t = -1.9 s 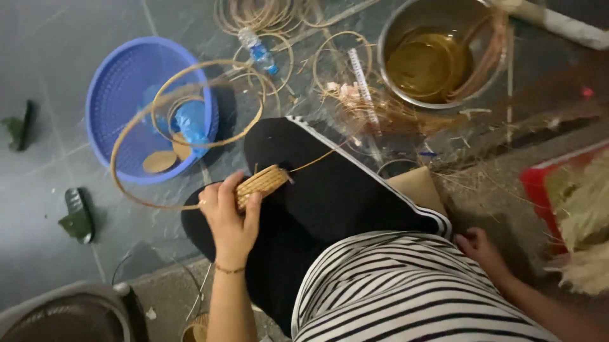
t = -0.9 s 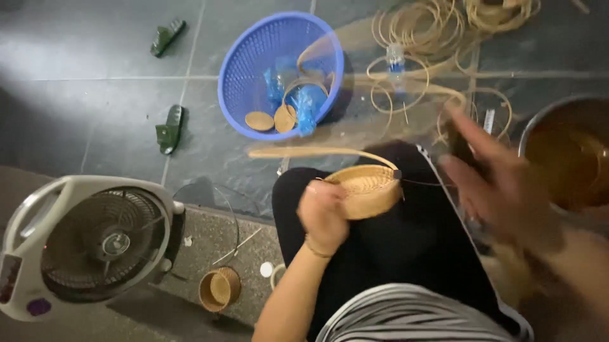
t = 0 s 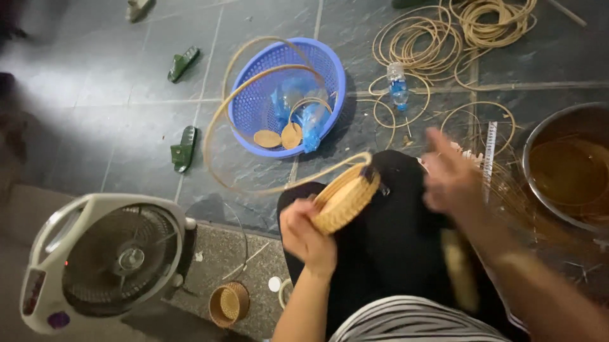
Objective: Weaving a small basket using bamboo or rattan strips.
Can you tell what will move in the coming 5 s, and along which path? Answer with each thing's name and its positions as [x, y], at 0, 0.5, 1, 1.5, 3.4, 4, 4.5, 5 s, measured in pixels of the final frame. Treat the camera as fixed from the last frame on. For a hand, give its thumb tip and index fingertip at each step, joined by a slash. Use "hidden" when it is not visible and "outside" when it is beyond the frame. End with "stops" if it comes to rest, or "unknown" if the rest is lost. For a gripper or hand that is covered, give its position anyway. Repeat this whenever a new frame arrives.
small woven rattan basket: [345, 199] [344, 245] stops
long thick rattan cane: [228, 100] [345, 160] [347, 168] [370, 171] [404, 174] stops
dark-bladed knife: [452, 228] [436, 280] [444, 282] [455, 286] hidden hidden hidden hidden
thin rattan weaving strip: [423, 207] [427, 215] [428, 223] [340, 253] [414, 204] [414, 223] [465, 224] [448, 197]
metal needle: hidden hidden hidden hidden hidden [423, 221] [409, 228] [412, 223]
left hand: [289, 210]/[308, 209] [400, 242]/[416, 229] [400, 251]/[410, 232] [374, 242]/[384, 227] [410, 232]/[421, 228] [401, 231]/[407, 220] [408, 237]/[411, 226] [406, 232]/[411, 224]
right hand: [436, 158]/[434, 135] [430, 254]/[386, 267] [437, 259]/[387, 267] [456, 265]/[397, 270] [510, 273]/[510, 271] [434, 231]/[435, 217] [434, 235]/[435, 227] [429, 220]/[423, 215]

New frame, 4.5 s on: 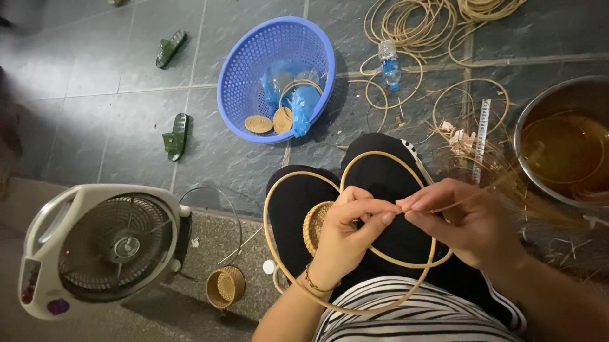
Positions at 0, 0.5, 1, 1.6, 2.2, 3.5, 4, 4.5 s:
small woven rattan basket: [324, 228] [324, 228] [324, 228] [335, 219] [364, 190] [375, 203] [378, 187] [334, 193]
long thick rattan cane: [381, 154] [381, 154] [381, 154] [386, 237] [286, 104] [306, 123] [308, 85] [255, 121]
thin rattan weaving strip: [447, 204] [430, 178] [425, 172] [420, 152] [413, 130] [385, 164] [401, 168] [391, 194]
metal needle: [392, 211] [396, 205] [394, 211] [386, 195] [378, 177] hidden hidden hidden
left hand: [391, 219]/[394, 209] [390, 215]/[395, 207] [373, 223]/[369, 212] [338, 243]/[337, 238] [352, 180]/[360, 184] [365, 207]/[366, 205] [352, 189]/[358, 187] [320, 197]/[321, 194]
right hand: [418, 217]/[418, 209] [412, 202]/[407, 198] [439, 191]/[427, 192] [561, 185]/[541, 177] [403, 158]/[399, 153] [405, 129]/[398, 130] [416, 167]/[418, 172] unknown

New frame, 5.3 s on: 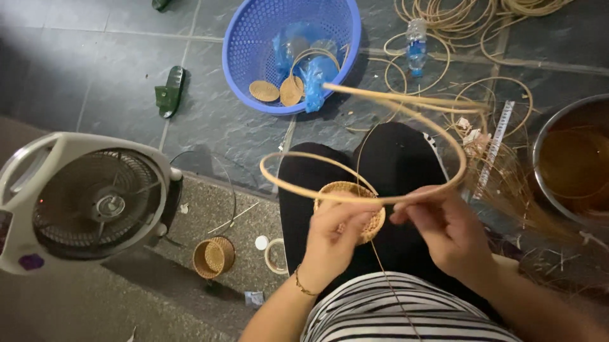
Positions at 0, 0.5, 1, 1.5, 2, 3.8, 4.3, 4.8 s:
small woven rattan basket: [350, 211] [350, 211] [350, 211] [359, 204] [403, 200] hidden hidden [491, 114]
long thick rattan cane: [390, 199] [390, 199] [390, 199] [391, 178] [353, 72] [284, 180] [251, 150] outside
thin rattan weaving strip: [381, 261] [380, 264] [383, 269] [403, 274] [387, 241] hidden hidden hidden
metal needle: hidden [389, 212] [390, 213] [410, 200] [406, 186] hidden hidden hidden
left hand: [366, 215]/[373, 207] [383, 226]/[384, 219] [385, 224]/[391, 218] [377, 237]/[372, 219] [388, 194]/[398, 188] [144, 99]/[152, 98] [240, 163]/[239, 166] [195, 42]/[203, 45]
right hand: [414, 213]/[408, 202] [406, 224]/[411, 214] [403, 214]/[397, 207] [455, 180]/[444, 174] [438, 182]/[438, 175] unknown

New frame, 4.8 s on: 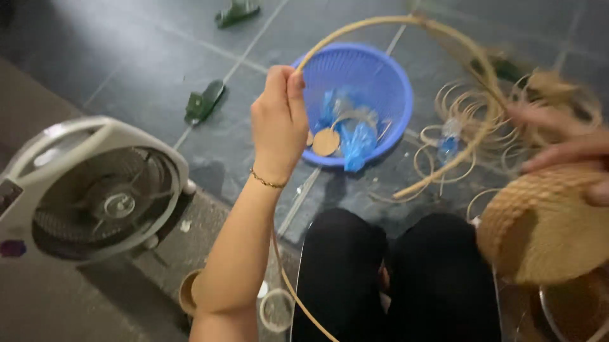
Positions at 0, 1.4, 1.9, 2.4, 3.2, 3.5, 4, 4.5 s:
small woven rattan basket: [547, 226] hidden hidden hidden [395, 234] [392, 236] [432, 240] [444, 253]
long thick rattan cane: [352, 27] [206, 142] [232, 147] [253, 111] [242, 112] [265, 109] [331, 104] [359, 115]
thin rattan weaving strip: hidden hidden hidden hidden [339, 276] [366, 294] [397, 296] [425, 316]
left hand: [295, 74]/[297, 77] [295, 138]/[296, 131] [324, 148]/[324, 150] [356, 104]/[361, 97] [384, 231]/[375, 229] [385, 249]/[385, 245] [414, 258]/[430, 253] [425, 267]/[439, 265]

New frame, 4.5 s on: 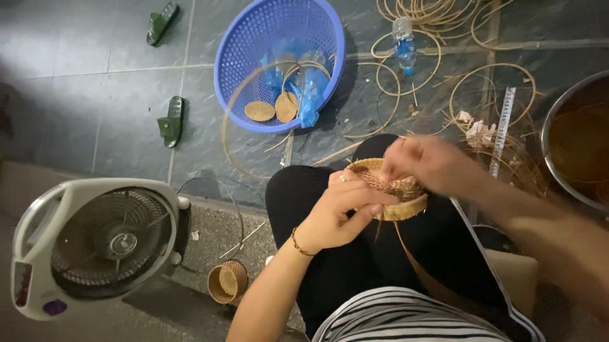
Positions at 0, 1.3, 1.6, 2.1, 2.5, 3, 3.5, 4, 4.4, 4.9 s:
small woven rattan basket: [388, 189] [385, 189] [383, 189] [334, 195] [375, 212] [344, 191] [350, 200] stops
long thick rattan cane: [230, 100] [234, 103] [244, 97] [184, 104] [185, 81] [211, 104] [212, 114] stops
thin rattan weaving strip: [407, 252] [381, 256] [367, 257] [277, 208] [290, 227] [411, 142] [408, 140] [400, 145] [417, 152] [420, 156]
left hand: [378, 209]/[389, 202] [377, 214]/[382, 206] [373, 216]/[374, 214] [319, 192]/[326, 184] [362, 209]/[363, 206] [326, 190]/[330, 191] [330, 228]/[317, 225] [324, 235]/[328, 230] [365, 230]/[367, 223] [368, 233]/[367, 222]
right hand: [390, 162]/[384, 173] [401, 197]/[389, 192] [393, 190]/[392, 189] [433, 107]/[419, 106] [380, 207]/[371, 205] [518, 82]/[533, 71] [407, 228]/[404, 209] [392, 233]/[386, 221] [391, 228]/[389, 219] [388, 229]/[386, 222]

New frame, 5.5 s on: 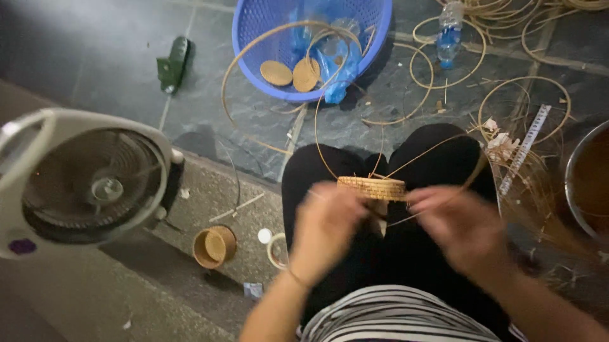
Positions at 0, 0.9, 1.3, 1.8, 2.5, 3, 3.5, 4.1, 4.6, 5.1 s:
small woven rattan basket: [371, 188] [379, 201] [370, 201] [370, 203] [368, 204] [379, 205] [376, 206] [381, 202] [375, 197] [377, 178]
long thick rattan cane: [238, 59] [199, 90] [194, 99] [194, 96] [197, 83] [215, 74] [246, 52] [240, 52] [227, 59] [229, 68]
thin rattan weaving strip: [471, 143] [353, 107] [358, 106] [337, 143] [379, 264] [417, 235] [360, 246] [393, 134] [409, 146] hidden
metal needle: [402, 219] [380, 196] hidden hidden hidden hidden hidden hidden hidden hidden
left hand: [357, 205]/[360, 194] [369, 201]/[373, 193] [370, 202]/[373, 193] [362, 208]/[366, 182] [349, 208]/[359, 204] [361, 196]/[370, 199] [369, 216]/[373, 211] [362, 201]/[363, 199] [360, 190]/[359, 189] [365, 174]/[363, 171]
right hand: [425, 215]/[422, 207] [407, 185]/[413, 174] [392, 221]/[391, 208] [407, 189]/[401, 172] [374, 189]/[373, 185] [381, 180]/[380, 192] [384, 204]/[386, 203] [465, 68]/[451, 72] [509, 62]/[498, 67] [560, 116]/[548, 115]

